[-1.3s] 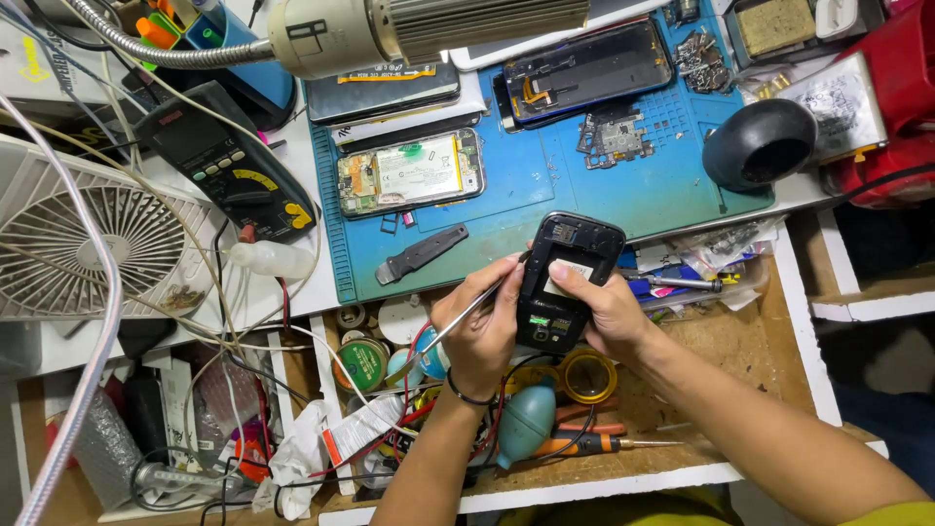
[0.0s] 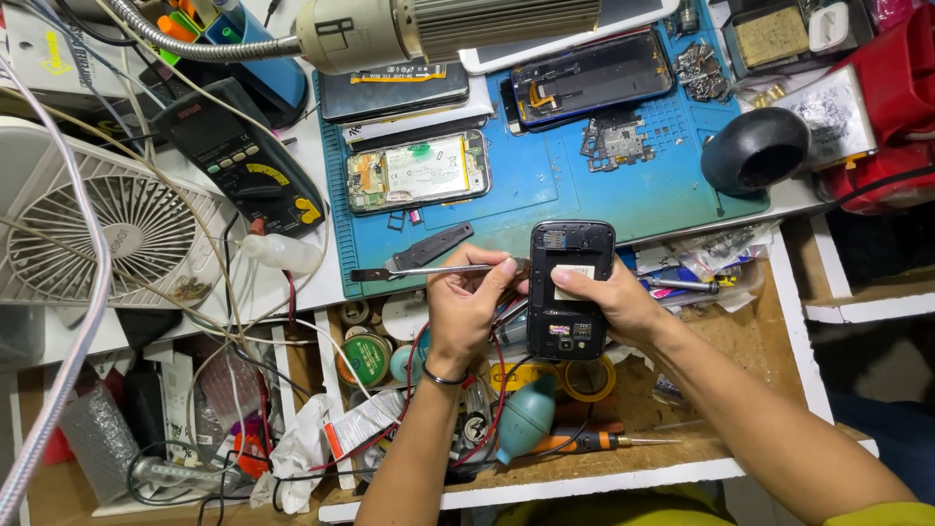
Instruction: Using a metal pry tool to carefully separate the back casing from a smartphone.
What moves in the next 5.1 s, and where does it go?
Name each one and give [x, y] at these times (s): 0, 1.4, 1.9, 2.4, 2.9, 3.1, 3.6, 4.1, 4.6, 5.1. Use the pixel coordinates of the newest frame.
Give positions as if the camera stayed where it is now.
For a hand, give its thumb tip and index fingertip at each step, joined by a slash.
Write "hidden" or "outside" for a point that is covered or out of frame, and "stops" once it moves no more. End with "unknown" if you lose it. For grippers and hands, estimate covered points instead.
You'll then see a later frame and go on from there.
black smartphone with exposed back: [570, 289] [568, 288] [568, 287] [580, 262] [627, 221] [585, 223] [557, 318] [572, 270] [576, 255] [577, 254]
double-ended metal pry tool: [437, 270] [439, 266] [439, 268] [408, 319] [485, 264] [428, 262] [449, 265] [409, 293] [431, 296] [438, 296]
left hand: [506, 262]/[503, 255] [496, 259]/[495, 252] [499, 258]/[497, 252] [448, 260]/[448, 264] [562, 277]/[516, 301] [509, 253]/[477, 284] [475, 243]/[508, 264] [439, 249]/[463, 251] [457, 252]/[462, 217] [486, 258]/[477, 230]
right hand: [545, 273]/[535, 258] [548, 270]/[533, 255] [545, 268]/[534, 253] [573, 238]/[550, 218] [702, 219]/[640, 171] [709, 221]/[589, 180] [544, 306]/[521, 285] [570, 259]/[545, 220] [576, 245]/[559, 205] [577, 243]/[560, 204]

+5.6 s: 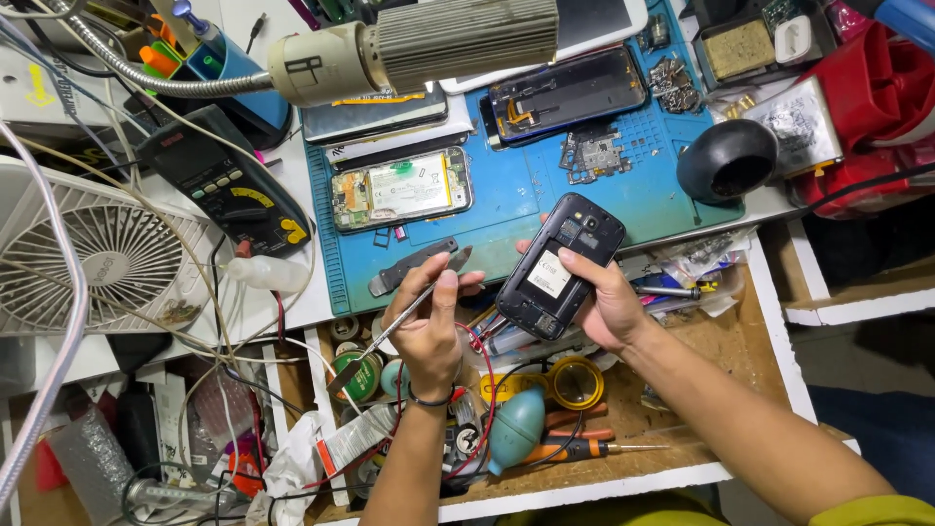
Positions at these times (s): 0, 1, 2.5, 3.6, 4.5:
black smartphone with exposed back: [561, 266] [553, 285] [545, 299] [546, 313] [554, 311]
double-ended metal pry tool: [400, 320] [451, 329] [436, 321] [417, 289] [438, 343]
left hand: [449, 274]/[446, 255] [505, 280]/[506, 275] [488, 272]/[487, 256] [485, 277]/[488, 265] [477, 279]/[479, 267]
right hand: [561, 255]/[543, 216] [528, 268]/[526, 267] [521, 283]/[516, 268] [519, 301]/[506, 282] [528, 293]/[514, 276]

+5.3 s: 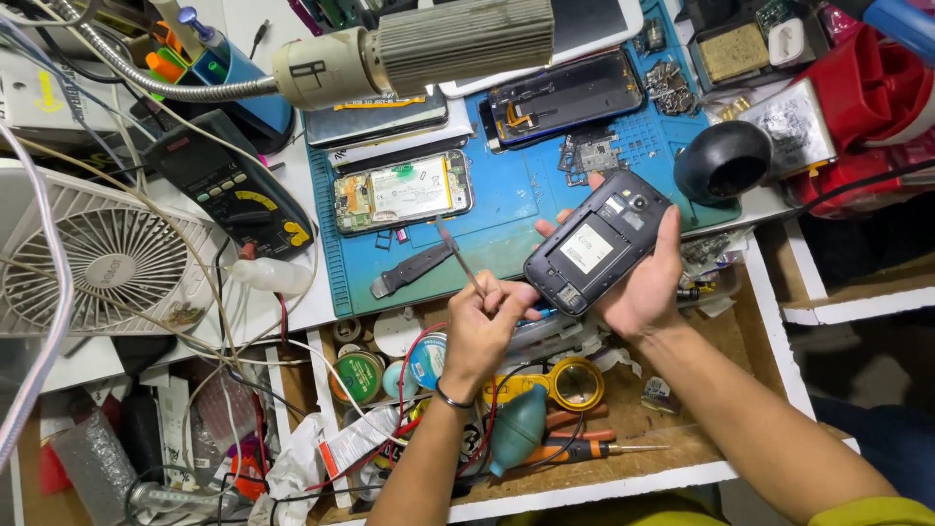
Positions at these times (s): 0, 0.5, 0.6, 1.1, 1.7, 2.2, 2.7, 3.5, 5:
black smartphone with exposed back: [600, 243] [529, 274] [529, 294] [563, 336] [560, 297] [565, 288] [577, 273] [574, 277] [640, 219]
double-ended metal pry tool: [472, 278] [360, 273] [366, 278] [384, 285] [384, 298] [402, 316] [442, 337] [450, 344] [496, 283]
left hand: [531, 291]/[491, 317] [446, 266]/[408, 303] [449, 269]/[407, 307] [408, 275]/[441, 292] [426, 266]/[435, 254] [444, 275]/[454, 262] [496, 295]/[503, 284] [501, 301]/[510, 282] [486, 285]/[490, 316]
right hand: [677, 204]/[593, 179] [656, 243]/[511, 264] [630, 231]/[503, 281] [561, 259]/[484, 310] [576, 241]/[515, 232] [583, 232]/[525, 220] [600, 217]/[541, 219] [600, 211]/[532, 235] [665, 192]/[617, 170]

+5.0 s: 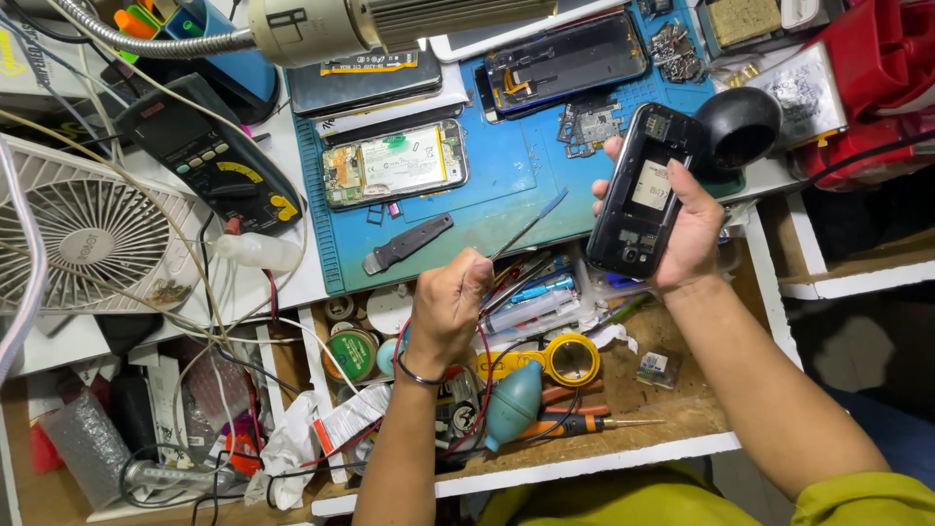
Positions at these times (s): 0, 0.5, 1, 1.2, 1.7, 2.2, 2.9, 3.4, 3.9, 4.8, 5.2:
black smartphone with exposed back: [643, 191] [604, 222] [571, 249] [563, 252] [561, 251] [555, 256] [561, 266] [559, 265] [554, 267] [552, 293] [559, 301]
double-ended metal pry tool: [494, 257] [421, 231] [398, 236] [387, 254] [440, 273] [438, 289] [427, 270] [428, 260] [413, 309] [405, 271] [400, 242]
left hand: [483, 259]/[488, 291] [426, 241]/[440, 241] [405, 254]/[428, 253] [409, 249]/[426, 249] [476, 253]/[483, 245] [481, 259]/[490, 251] [476, 254]/[485, 251] [471, 248]/[478, 245] [451, 261]/[460, 251] [457, 255]/[466, 258] [446, 248]/[459, 250]
right hand: [670, 162]/[620, 140] [623, 188]/[573, 176] [575, 217]/[542, 206] [572, 217]/[526, 211] [567, 234]/[528, 214] [550, 240]/[527, 213] [551, 246]/[536, 246] [542, 240]/[529, 235] [537, 242]/[517, 239] [533, 276]/[504, 274] [535, 278]/[501, 284]

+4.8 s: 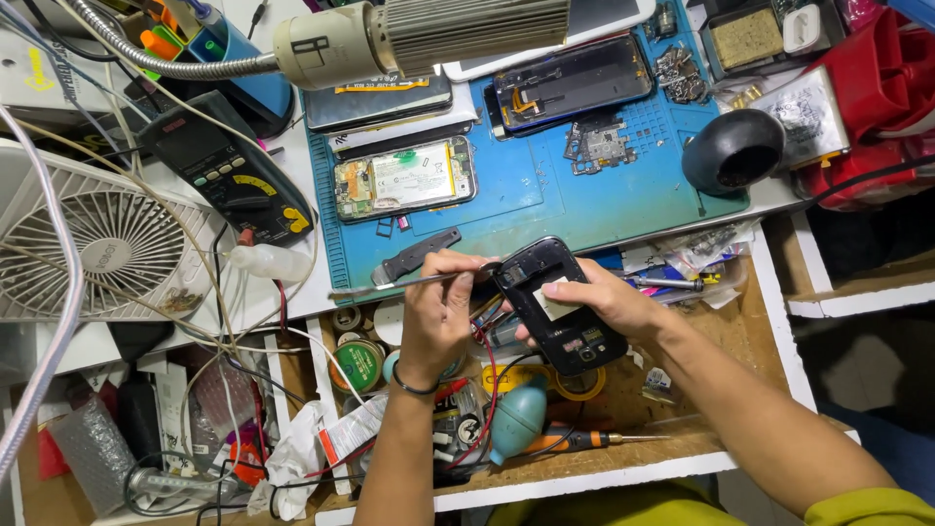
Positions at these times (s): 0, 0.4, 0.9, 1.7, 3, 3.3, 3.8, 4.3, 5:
black smartphone with exposed back: [560, 307] [565, 315] [563, 307] [562, 324] [569, 328] [572, 329] [553, 297] [556, 243] [595, 249]
double-ended metal pry tool: [415, 283] [410, 255] [419, 306] [446, 308] [460, 248] [467, 255] [420, 237] [416, 248] [428, 250]
left hand: [466, 268]/[474, 271] [455, 261]/[467, 263] [471, 274]/[481, 272] [500, 280]/[513, 283] [509, 282]/[480, 286] [516, 281]/[482, 290] [487, 267]/[446, 272] [480, 265]/[440, 286] [430, 260]/[496, 283]
right hand: [540, 290]/[512, 287] [542, 292]/[508, 297] [539, 285]/[510, 287] [545, 268]/[514, 326] [535, 268]/[497, 326] [535, 280]/[503, 339] [607, 211]/[522, 290] [584, 255]/[586, 264] [575, 249]/[565, 222]

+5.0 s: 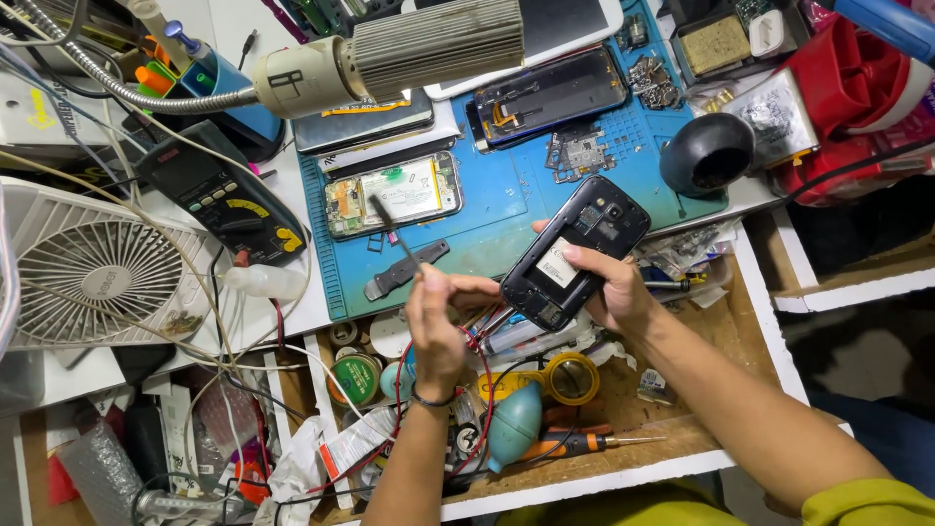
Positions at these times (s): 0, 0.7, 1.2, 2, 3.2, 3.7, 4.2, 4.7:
black smartphone with exposed back: [576, 254] [558, 276] [545, 294] [557, 258] [545, 295] [552, 262] [556, 260] [555, 274]
double-ended metal pry tool: [415, 263] [423, 302] [427, 333] [422, 333] [413, 292] [417, 334] [434, 342] [438, 309]
left hand: [417, 272]/[483, 292] [442, 288]/[462, 273] [456, 304]/[482, 284] [451, 304]/[473, 282] [453, 279]/[470, 280] [434, 314]/[457, 293] [488, 293]/[483, 289] [487, 285]/[484, 290]
right hand: [556, 255]/[546, 230] [539, 279]/[521, 231] [520, 283]/[504, 263] [567, 236]/[531, 202] [538, 289]/[525, 280] [551, 242]/[537, 243] [545, 264]/[542, 238] [533, 276]/[535, 256]

